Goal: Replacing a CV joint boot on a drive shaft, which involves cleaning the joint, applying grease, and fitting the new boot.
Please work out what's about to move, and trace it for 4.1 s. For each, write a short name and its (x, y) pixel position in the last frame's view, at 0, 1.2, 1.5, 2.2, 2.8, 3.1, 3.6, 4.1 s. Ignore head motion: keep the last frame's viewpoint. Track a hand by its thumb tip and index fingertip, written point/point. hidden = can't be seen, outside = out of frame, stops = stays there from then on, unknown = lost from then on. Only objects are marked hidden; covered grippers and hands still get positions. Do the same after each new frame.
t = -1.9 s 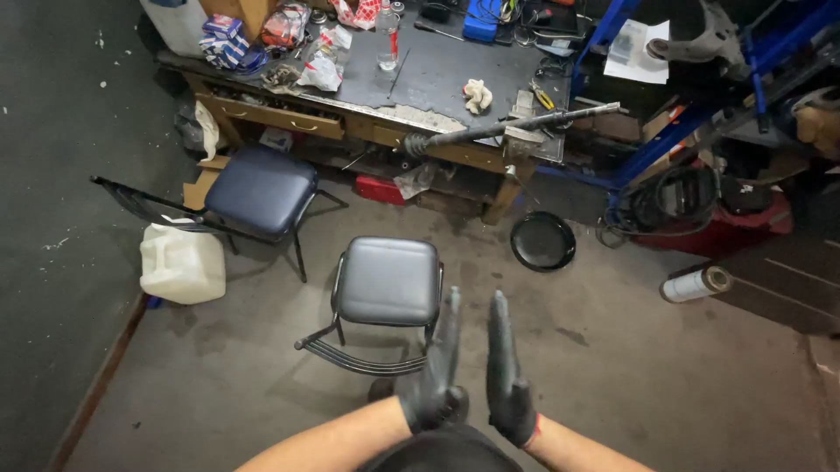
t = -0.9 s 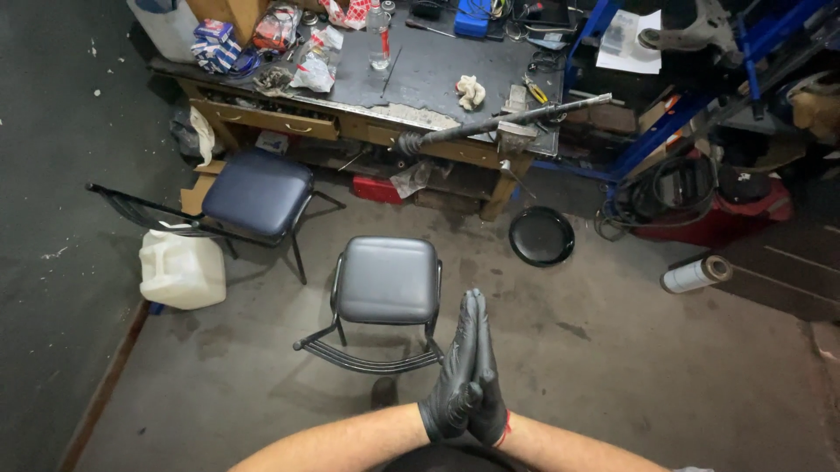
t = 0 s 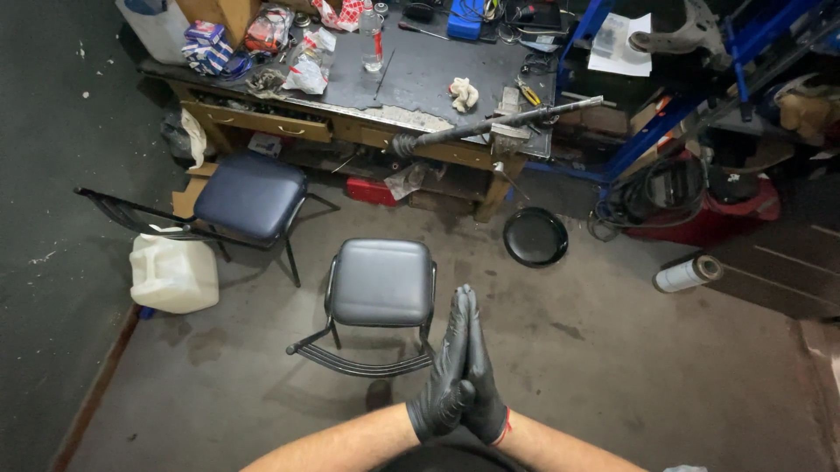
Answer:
left hand: (468, 390)/(462, 302) (399, 301)/(397, 288) (491, 341)/(471, 336) (487, 204)/(475, 196) (502, 116)/(497, 100) (467, 136)/(480, 113) (476, 134)/(487, 128) (472, 135)/(479, 127)
right hand: (476, 354)/(476, 307) (585, 328)/(566, 309) (554, 327)/(538, 324) (549, 168)/(546, 172) (517, 115)/(521, 98) (507, 112)/(521, 116) (511, 91)/(525, 98) (507, 113)/(525, 116)

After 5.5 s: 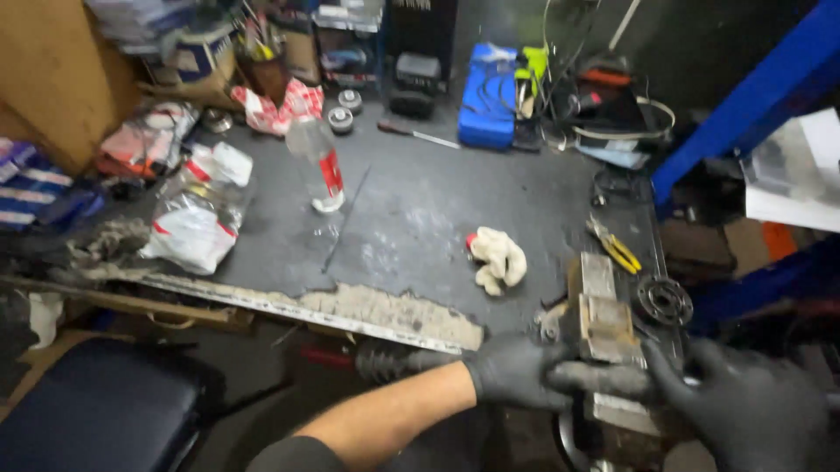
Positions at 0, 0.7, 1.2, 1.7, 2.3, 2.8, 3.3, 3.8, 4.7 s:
off-white rag: (497, 260) (681, 390) outside outside (528, 364) (431, 286) (441, 273) (448, 259) (448, 259)
clear plastic parts bag with red and white print: (199, 210) (199, 210) (199, 210) (199, 210) (199, 210) (199, 210) (209, 186) (302, 235) (461, 296)
black CV boot with brass-colored flange: (199, 201) (199, 201) (199, 201) (199, 201) (199, 201) (199, 201) hidden hidden (462, 297)
left hand: (570, 404)/(578, 358) (697, 424)/(669, 359) outside (803, 434)/outside (515, 398)/(531, 348) (362, 238)/(343, 212) (235, 202)/(162, 190) (295, 277)/(244, 233) (427, 316)/(430, 258)
right hand: (657, 352)/(700, 373) outside outside (819, 443)/(801, 406) (526, 380)/(518, 366) (452, 293)/(477, 266) (414, 315)/(424, 281) (434, 260)/(419, 254) (483, 301)/(511, 286)

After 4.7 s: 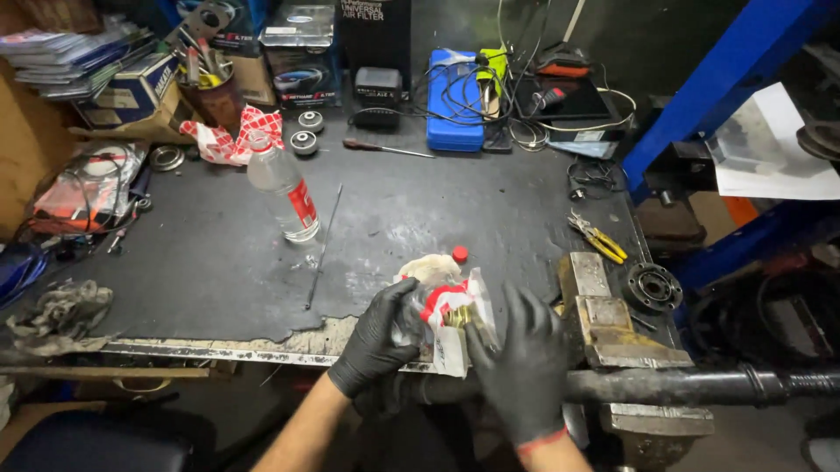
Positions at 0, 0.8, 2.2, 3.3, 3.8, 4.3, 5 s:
off-white rag: (430, 269) (430, 269) (430, 269) (430, 269) (423, 225) (355, 183) (355, 183)
clear plastic parts bag with red and white print: (449, 317) (455, 308) (430, 303) (328, 240) (352, 256) (369, 262) (359, 262)
black CV boot with brass-colored flange: (450, 319) hidden (413, 298) hidden (501, 299) stops
red bottle cap: (461, 253) (461, 253) (461, 253) (461, 253) (465, 252) (469, 250) (429, 230)
left hand: (417, 343)/(411, 283) (467, 288)/(458, 284) (388, 329)/(373, 287) (316, 288)/(294, 288) (330, 295)/(312, 286) (338, 304)/(316, 296) (337, 303)/(313, 295)
right hand: (473, 323)/(500, 304) (486, 303)/(491, 321) (445, 293)/(443, 300) (452, 276)/(477, 263) (443, 239)/(449, 220) (470, 272)/(473, 242) (439, 234)/(442, 231)

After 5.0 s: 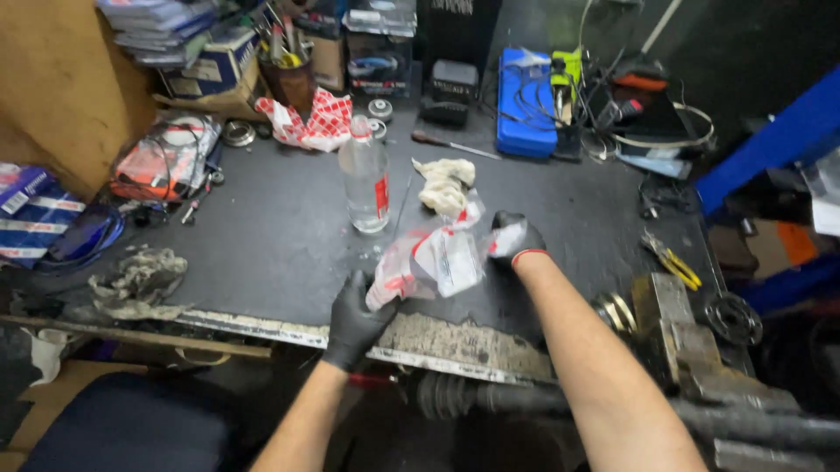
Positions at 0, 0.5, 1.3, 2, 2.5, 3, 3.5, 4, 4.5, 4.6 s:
clear plastic parts bag with red and white print: (430, 261) (451, 284) (477, 284) (461, 249) (472, 234) (466, 226) (401, 243) (304, 262) (263, 248) (258, 247)
red bottle cap: (490, 234) (463, 215) stops
left hand: (401, 299)/(377, 289) (409, 304)/(390, 283) (430, 256)/(419, 265) (445, 221)/(432, 233) (470, 220)/(464, 224) (462, 209)/(458, 219) (334, 240)/(333, 248) (224, 254)/(216, 253) (309, 277)/(286, 244) (291, 272)/(280, 246)
right hand: (496, 238)/(499, 236) (526, 230)/(524, 241) (525, 330)/(539, 301) (499, 348)/(525, 318) (453, 310)/(495, 273) (447, 312)/(492, 273) (465, 324)/(491, 307) (532, 308)/(548, 292) (498, 326)/(526, 282) (499, 327)/(527, 282)

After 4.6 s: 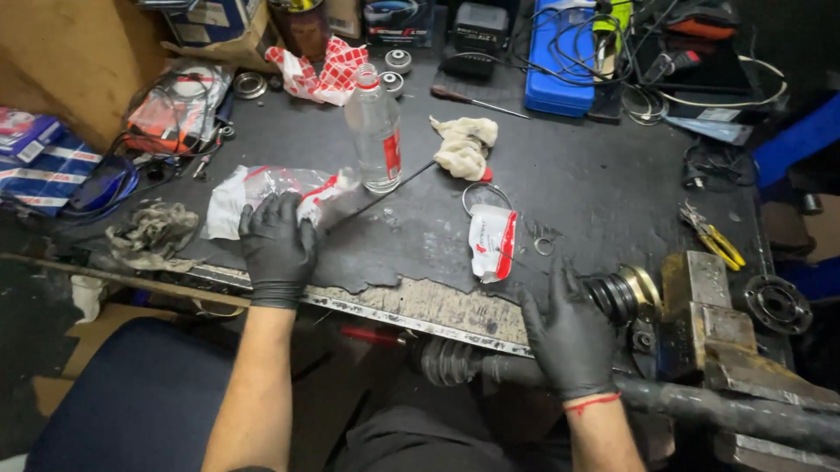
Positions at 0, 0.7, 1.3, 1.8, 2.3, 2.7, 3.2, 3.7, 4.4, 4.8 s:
clear plastic parts bag with red and white print: (280, 199) (282, 168) (279, 181) stops
white and red grease packet: (492, 243) (492, 243) (515, 238) (526, 269) (504, 296) (500, 320) (444, 272) (419, 255) stops
thin metal circlip: hidden hidden hidden hidden (511, 236) (511, 236) (511, 236) (510, 234) (535, 266) (556, 243)
left hand: (309, 226)/(299, 198) (293, 217)/(282, 181) (506, 263)/(487, 219) (502, 280)/(500, 250) (501, 263)/(508, 265) (498, 277)/(513, 283) (441, 234)/(435, 223) (497, 255)/(498, 249) (526, 261)/(524, 267) (549, 239)/(540, 248)
right hand: (522, 294)/(557, 248) (509, 311)/(535, 284) (502, 339)/(532, 300) (507, 294)/(496, 277) (502, 309)/(491, 298) (523, 288)/(508, 295) (505, 308)/(500, 322) (566, 338)/(592, 301) (572, 327)/(598, 299) (571, 328)/(599, 296)

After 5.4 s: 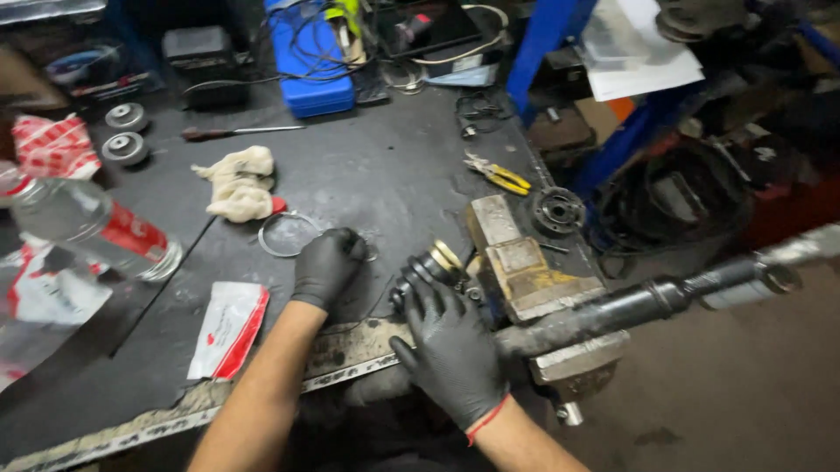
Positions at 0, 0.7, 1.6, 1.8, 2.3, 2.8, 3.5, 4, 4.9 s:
left hand: (358, 245)/(352, 256) (367, 248)/(360, 252) (380, 256)/(366, 253) (381, 259)/(368, 252) (377, 259)/(359, 253) (372, 255)/(356, 250) (375, 255)/(366, 253) (358, 254)/(356, 242) (381, 261)/(371, 259)
right hand: (392, 340)/(408, 290) (389, 333)/(406, 285) (390, 339)/(413, 290) (391, 337)/(413, 290) (390, 342)/(409, 299) (389, 339)/(405, 302) (387, 324)/(412, 308) (366, 306)/(385, 275) (655, 353)/(637, 332)

